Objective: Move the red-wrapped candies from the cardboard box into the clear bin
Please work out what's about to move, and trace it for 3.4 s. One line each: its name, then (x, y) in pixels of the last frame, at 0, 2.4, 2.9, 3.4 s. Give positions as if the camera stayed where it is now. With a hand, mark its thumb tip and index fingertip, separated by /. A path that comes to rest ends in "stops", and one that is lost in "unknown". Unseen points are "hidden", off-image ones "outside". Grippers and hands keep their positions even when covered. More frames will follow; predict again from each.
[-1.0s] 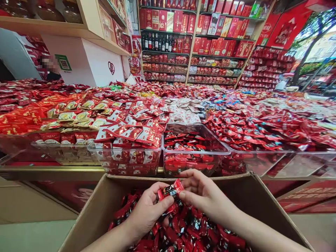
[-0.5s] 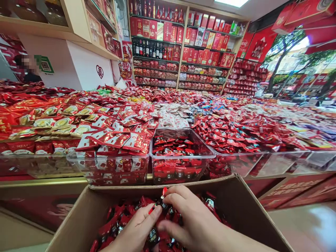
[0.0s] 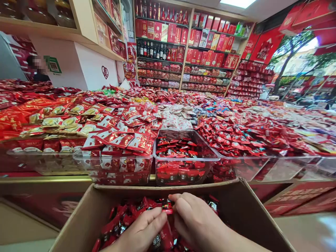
right hand: (178, 214)/(174, 216) (190, 141)/(189, 141) (177, 196)/(175, 195) (175, 209)/(174, 212)

